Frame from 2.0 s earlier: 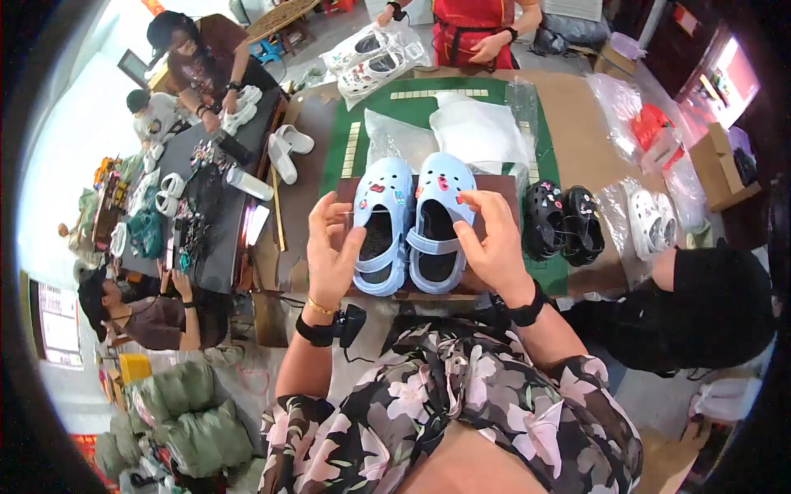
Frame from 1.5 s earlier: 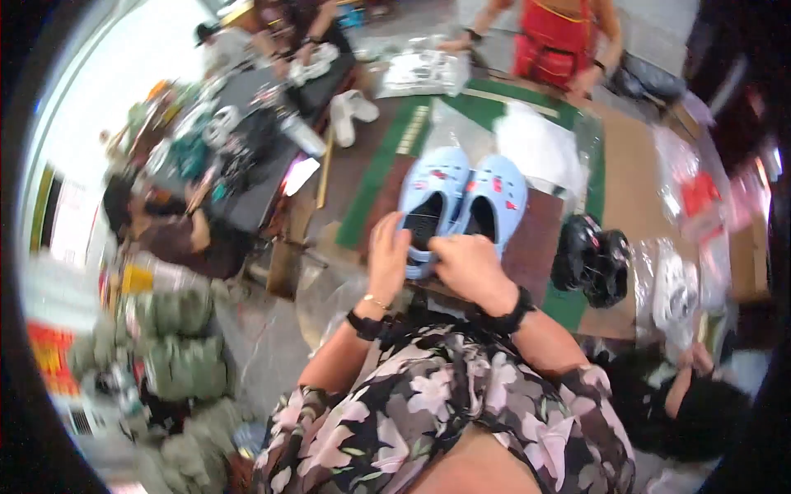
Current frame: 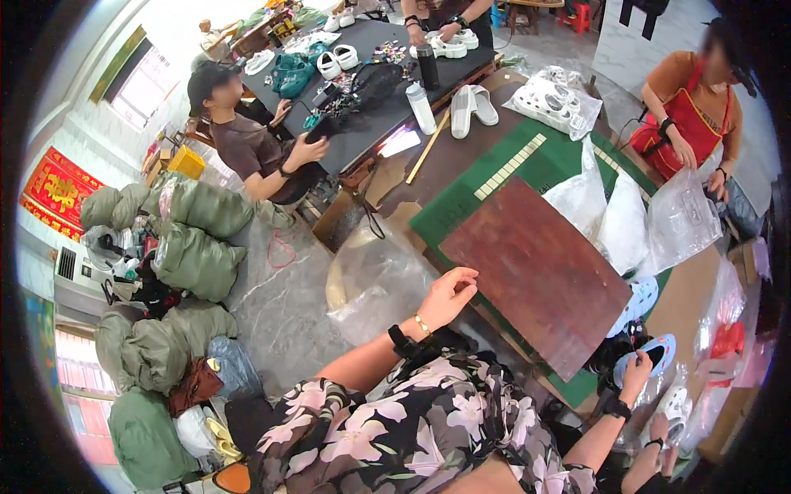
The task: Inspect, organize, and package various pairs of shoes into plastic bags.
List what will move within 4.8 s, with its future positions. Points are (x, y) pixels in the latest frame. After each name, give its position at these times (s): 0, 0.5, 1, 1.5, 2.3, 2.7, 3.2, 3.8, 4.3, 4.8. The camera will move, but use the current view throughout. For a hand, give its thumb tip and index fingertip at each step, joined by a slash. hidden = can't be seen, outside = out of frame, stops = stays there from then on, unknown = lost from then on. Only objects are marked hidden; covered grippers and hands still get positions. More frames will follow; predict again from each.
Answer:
left hand: (474, 288)/(474, 274) (460, 241)/(462, 232) (445, 225)/(446, 218) (412, 251)/(412, 252) (407, 244)/(402, 239) (439, 195)/(442, 194) (476, 236)/(475, 213) (532, 240)/(542, 217) (638, 481)/(630, 488) outside
right hand: (635, 358)/(641, 351) (621, 336)/(626, 330) (612, 342)/(627, 338) (616, 349)/(633, 345) (606, 344)/(625, 337) (598, 338)/(622, 333) (586, 326)/(617, 321) (579, 323)/(611, 316) stops

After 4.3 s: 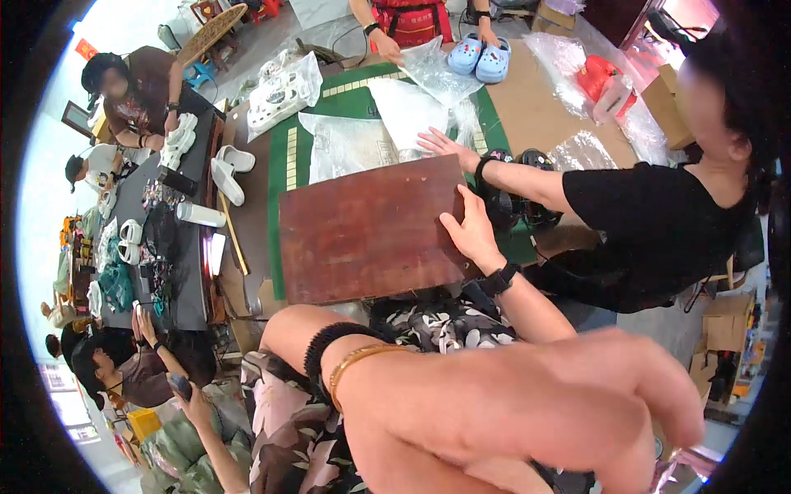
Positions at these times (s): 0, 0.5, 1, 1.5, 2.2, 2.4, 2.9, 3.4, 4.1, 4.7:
pair of white clogs with colorful charms: (178, 140) (178, 140) (178, 140) (178, 140) (178, 140) (178, 140) (178, 140) (178, 140) (242, 193) (281, 194)
left hand: (479, 474)/(584, 382) outside/(602, 482) outside/(598, 479) outside outside outside (512, 470)/(518, 424) (404, 251)/(406, 253) (240, 226)/(246, 230) (268, 192)/(265, 185)
right hand: (445, 217)/(463, 186) (442, 218)/(460, 188) (444, 217)/(462, 188) (444, 217)/(462, 186) (446, 217)/(463, 187) (446, 216)/(463, 187) (451, 218)/(467, 187) (454, 215)/(466, 185) (467, 214)/(475, 186) (477, 225)/(486, 197)

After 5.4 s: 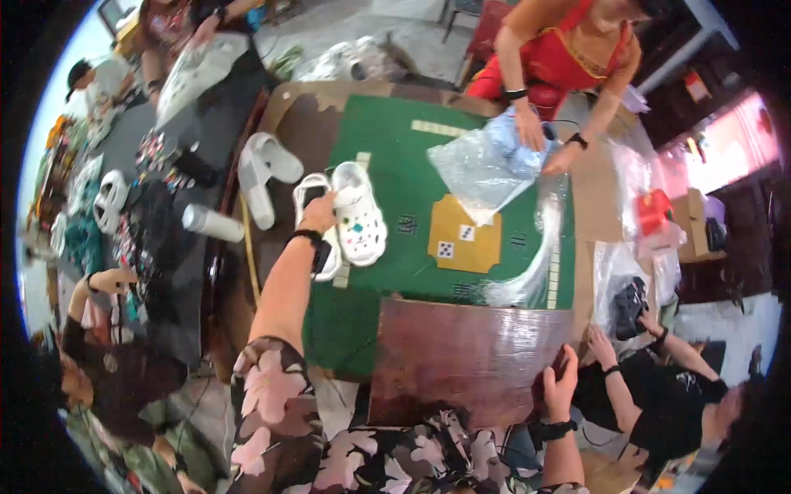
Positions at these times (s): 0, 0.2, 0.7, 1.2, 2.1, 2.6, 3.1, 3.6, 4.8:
pair of white clogs with colorful charms: (340, 220) (341, 231) (473, 340) (543, 432) (541, 433) (552, 435) (560, 441) (541, 422) (578, 427)
translucent white plastic bag: hidden hidden (435, 356) (490, 414) (526, 399) (510, 412) (582, 336) (577, 295) (577, 295)
left hand: (337, 218)/(334, 196) (321, 215)/(325, 209) (417, 314)/(413, 322) (494, 389)/(495, 389) (501, 398)/(518, 379) (509, 406)/(521, 381) (510, 410)/(523, 383) (450, 414)/(462, 392) (477, 422)/(486, 411)
right hand: (550, 370)/(566, 347) (546, 369)/(564, 347) (536, 356)/(558, 334) (563, 398)/(564, 392) (587, 407)/(584, 404) (546, 443)/(557, 435) (618, 366)/(623, 346) (559, 370)/(578, 341) (501, 312)/(501, 316)

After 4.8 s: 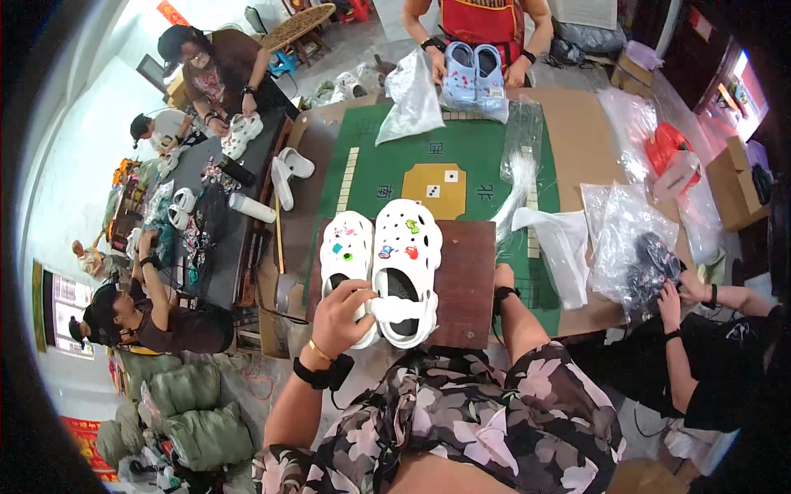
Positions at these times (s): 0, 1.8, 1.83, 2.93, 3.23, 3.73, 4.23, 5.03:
pair of white clogs with colorful charms: (379, 268) (381, 259) (381, 261) (376, 270) (377, 273) (364, 275) (363, 275) (376, 268)
thin clear plastic tie: hidden hidden hidden hidden (583, 360) (421, 309) (354, 311) hidden
left hand: (371, 312)/(373, 297) (372, 329)/(374, 307) (371, 327)/(373, 306) (378, 305)/(379, 288) (376, 304)/(377, 285) (344, 308)/(342, 274) (325, 289)/(331, 281) (345, 291)/(367, 287)
right hand: (488, 267)/(493, 272) (543, 192)/(543, 198) (543, 195)/(543, 200) (730, 389)/(742, 359) (534, 181)/(540, 185) (432, 309)/(428, 306) (374, 326)/(369, 319) (367, 318)/(363, 311)

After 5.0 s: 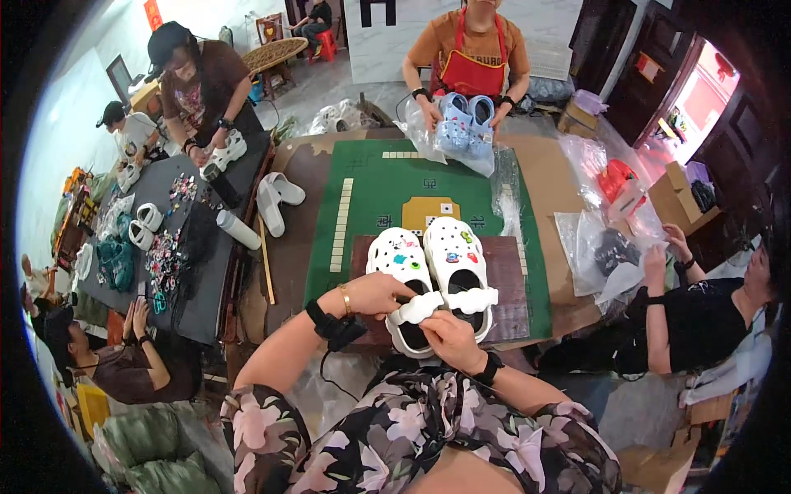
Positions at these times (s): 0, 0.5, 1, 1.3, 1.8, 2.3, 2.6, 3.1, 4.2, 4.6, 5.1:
thin clear plastic tie: hidden hidden hidden hidden (442, 292) (451, 287) (456, 283) (465, 277) (443, 280) (447, 282) (444, 287)
left hand: (398, 307)/(416, 302) (406, 307)/(413, 308) (401, 305)/(405, 305) (409, 305)/(407, 306) (395, 272)/(396, 278) (463, 282)/(462, 279) (473, 286)/(470, 285) (466, 276)/(465, 277) (437, 281)/(432, 294) (442, 286)/(433, 297) (442, 292)/(439, 307)
right hand: (424, 331)/(423, 323) (434, 327)/(433, 323) (433, 321)/(432, 317) (474, 297)/(470, 299) (495, 301)/(489, 309) (484, 337)/(478, 346) (473, 316)/(469, 327) (470, 287)/(466, 279) (455, 284)/(454, 279) (457, 286)/(455, 283) (454, 291)/(452, 288)

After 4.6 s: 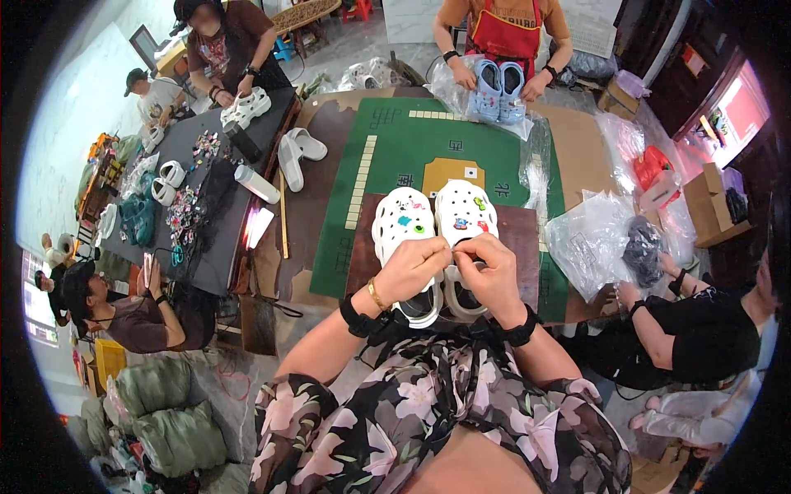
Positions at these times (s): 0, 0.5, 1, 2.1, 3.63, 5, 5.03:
pair of white clogs with colorful charms: (436, 245) (436, 245) (436, 245) (436, 245) (597, 202) (588, 234) (588, 234)
left hand: (446, 252)/(437, 263) (446, 259)/(442, 274) (443, 262)/(436, 277) (441, 262)/(440, 255) (395, 316)/(390, 303) (427, 328)/(422, 318) (427, 328)/(422, 318)
right hand: (462, 254)/(461, 251) (459, 259)/(457, 256) (453, 261)/(453, 259) (453, 262)/(453, 260) (598, 213)/(600, 208) (506, 256)/(490, 260) (506, 252)/(489, 256)

